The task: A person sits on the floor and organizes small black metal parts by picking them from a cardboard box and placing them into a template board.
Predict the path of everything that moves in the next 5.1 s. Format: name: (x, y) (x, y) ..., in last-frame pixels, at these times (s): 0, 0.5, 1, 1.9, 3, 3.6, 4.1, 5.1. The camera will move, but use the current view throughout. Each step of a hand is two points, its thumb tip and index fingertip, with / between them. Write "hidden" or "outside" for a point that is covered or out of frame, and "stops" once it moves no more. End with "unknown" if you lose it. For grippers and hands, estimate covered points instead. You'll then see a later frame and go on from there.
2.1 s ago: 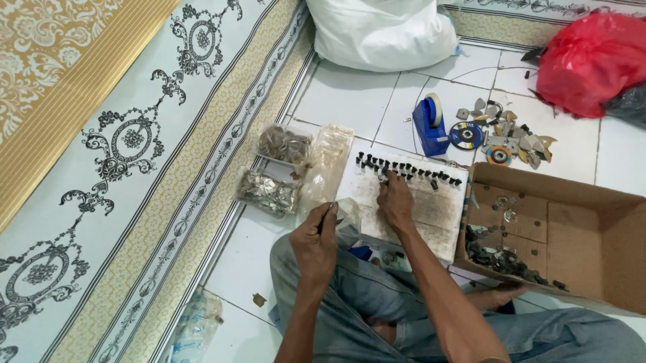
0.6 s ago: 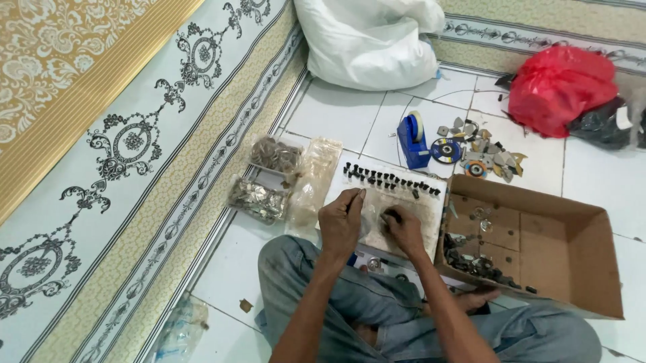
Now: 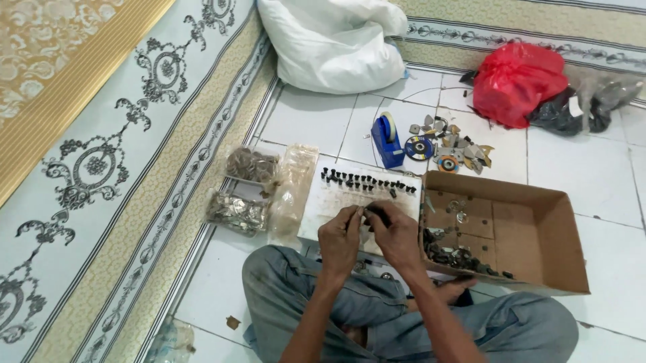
small clear plastic bag: (366, 227) (374, 230) (365, 231) (360, 229) (362, 228) (358, 229) (353, 226) (354, 241)
bunch of small black parts: (372, 212) (374, 220) (363, 225) hidden hidden hidden hidden hidden
bunch of small black parts: (409, 189) (409, 189) (409, 189) (408, 187) (400, 198) (405, 194) (409, 185) (353, 228)
left hand: (355, 210)/(361, 206) (367, 210)/(371, 206) (354, 209)/(358, 204) (348, 219)/(350, 211) (351, 216)/(352, 208) (345, 215)/(347, 209) stops
right hand: (370, 214)/(368, 204) (378, 218)/(371, 210) (377, 239)/(367, 231) (407, 192)/(407, 185) (398, 198)/(401, 194) (403, 198)/(410, 186) (407, 187)/(408, 182) (367, 238)/(359, 227)

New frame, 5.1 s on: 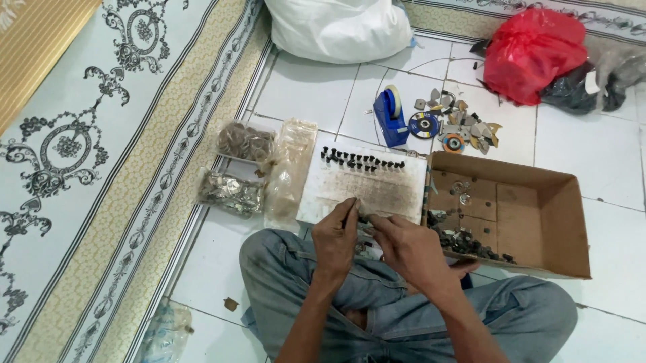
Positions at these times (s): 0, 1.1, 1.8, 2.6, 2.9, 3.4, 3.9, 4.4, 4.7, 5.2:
small clear plastic bag: (364, 232) (370, 226) (369, 228) (361, 216) (368, 214) (367, 232) (362, 217) (363, 218) (369, 228) (363, 219)
bunch of small black parts: (398, 164) (398, 164) (398, 164) (394, 163) (400, 183) (368, 219) hidden hidden hidden hidden
bunch of small black parts: (385, 163) (385, 163) (385, 163) (385, 163) (385, 163) (385, 163) (382, 164) (399, 173) (373, 211) hidden
right hand: (378, 229)/(369, 216) (375, 219)/(370, 207) (376, 223)/(365, 211) (391, 165)/(390, 160) (403, 181)/(400, 171) (373, 226)/(362, 217) (379, 174)/(386, 148) (392, 172)/(396, 166) (371, 219)/(373, 201) (387, 189)/(383, 182)

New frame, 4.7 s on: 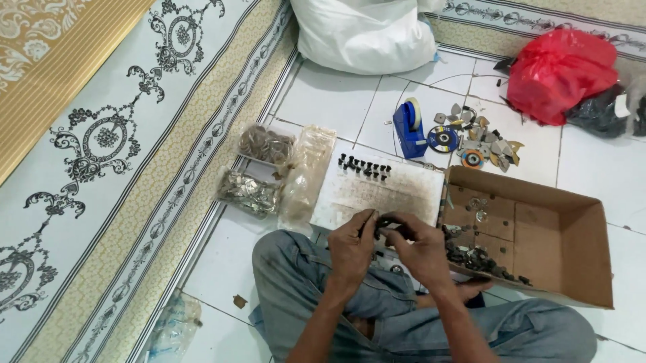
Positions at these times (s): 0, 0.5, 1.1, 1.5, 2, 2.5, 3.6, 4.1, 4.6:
small clear plastic bag: (381, 240) (374, 231) (369, 229) (379, 233) (381, 240) (381, 227) (365, 219) (372, 236) (363, 221)
bunch of small black parts: (386, 171) (386, 171) (397, 177) (390, 226) hidden hidden hidden hidden hidden
bunch of small black parts: hidden hidden hidden (376, 171) (376, 171) (376, 171) (397, 181) hidden hidden
left hand: (375, 215)/(378, 209) (360, 215)/(365, 210) (358, 218)/(357, 209) (373, 213)/(377, 208) (376, 214)/(380, 208) (368, 208)/(374, 200) (356, 212)/(355, 203) (367, 214)/(372, 207) (347, 210)/(351, 205)
right hand: (383, 231)/(385, 213) (400, 202)/(396, 195) (392, 181)/(393, 173) (389, 230)/(389, 217) (389, 237)/(370, 230) (395, 233)/(383, 225) (390, 179)/(393, 175) (375, 228)/(369, 225) (361, 181)/(381, 167)

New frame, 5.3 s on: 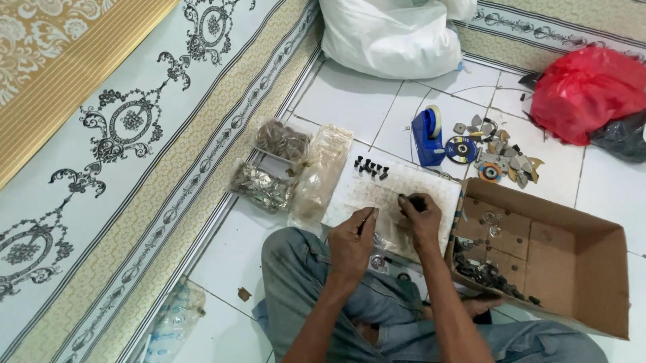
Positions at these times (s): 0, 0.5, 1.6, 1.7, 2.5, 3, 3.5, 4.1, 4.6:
small clear plastic bag: (386, 230) (387, 246) (382, 234) (381, 234) (393, 232) (388, 234) (379, 234) (390, 244) (392, 242)
bunch of small black parts: (412, 203) (392, 228) hidden hidden hidden hidden hidden hidden hidden
bunch of small black parts: (382, 171) (382, 171) (385, 172) (387, 177) (421, 223) hidden hidden hidden hidden
bunch of small black parts: hidden hidden hidden hidden (373, 168) (373, 168) (379, 168) (399, 238) hidden
left hand: (374, 213)/(376, 207) (383, 221)/(386, 214) (369, 228)/(370, 221) (367, 226)/(367, 219) (383, 216)/(387, 213) (376, 224)/(375, 214) (367, 224)/(366, 215) (387, 223)/(386, 215) (389, 224)/(391, 216)
right hand: (403, 198)/(409, 199) (390, 240)/(390, 223) (380, 179)/(389, 168) (385, 182)/(386, 173) (417, 225)/(418, 211) (409, 221)/(409, 211) (378, 175)/(380, 165) (399, 249)/(397, 229) (400, 236)/(397, 222)

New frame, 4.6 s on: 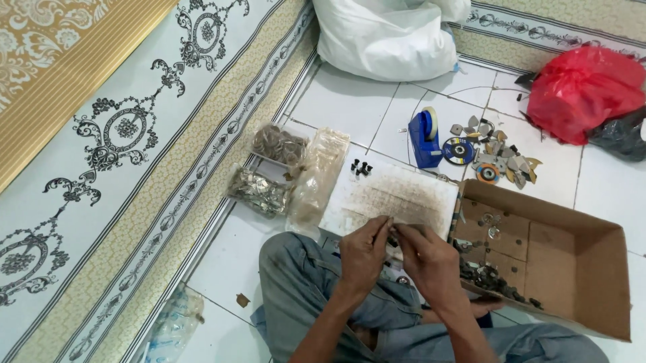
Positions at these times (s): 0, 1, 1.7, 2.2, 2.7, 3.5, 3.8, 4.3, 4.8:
small clear plastic bag: (393, 244) (383, 248) (393, 243) (389, 237) (375, 240) (385, 233) (385, 245) (381, 233) (371, 237)
left hand: (389, 226)/(391, 218) (377, 236)/(377, 228) (389, 223)/(390, 217) (380, 226)/(378, 218) (364, 228)/(364, 220) (379, 213)/(381, 207) (385, 220)/(386, 214) (369, 224)/(369, 216) (361, 223)/(359, 215)
right hand: (400, 237)/(397, 224) (373, 174)/(368, 165) (399, 242)/(398, 231) (394, 204)/(397, 196) (366, 174)/(369, 168) (397, 226)/(399, 214) (389, 244)/(385, 227) (390, 194)/(394, 181) (363, 179)/(356, 170)

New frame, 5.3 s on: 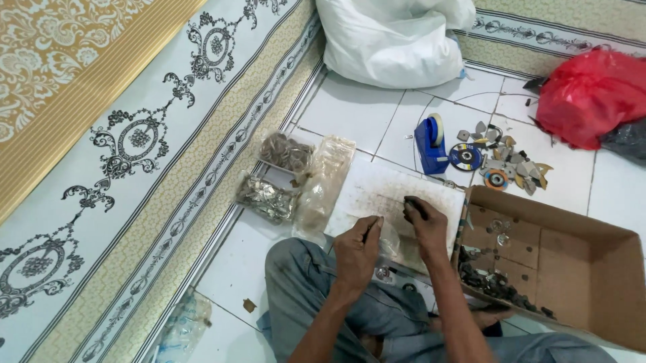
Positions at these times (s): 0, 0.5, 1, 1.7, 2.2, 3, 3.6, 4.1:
small clear plastic bag: (389, 240) (399, 251) (410, 235) (404, 237) (415, 230) stops
left hand: (377, 219)/(383, 222) (396, 224)/(402, 225) (408, 210)/(416, 216) (395, 205)/(402, 200) (402, 219)/(404, 205) (396, 207)/(405, 199) (402, 211)/(407, 206) (413, 207)/(420, 202)
right hand: (409, 207)/(407, 197) (403, 248)/(392, 243) (426, 228)/(419, 210) (426, 223)/(417, 228) (440, 212)/(427, 220) (444, 219)/(439, 219) (441, 218)/(437, 213) (443, 212)/(442, 205)

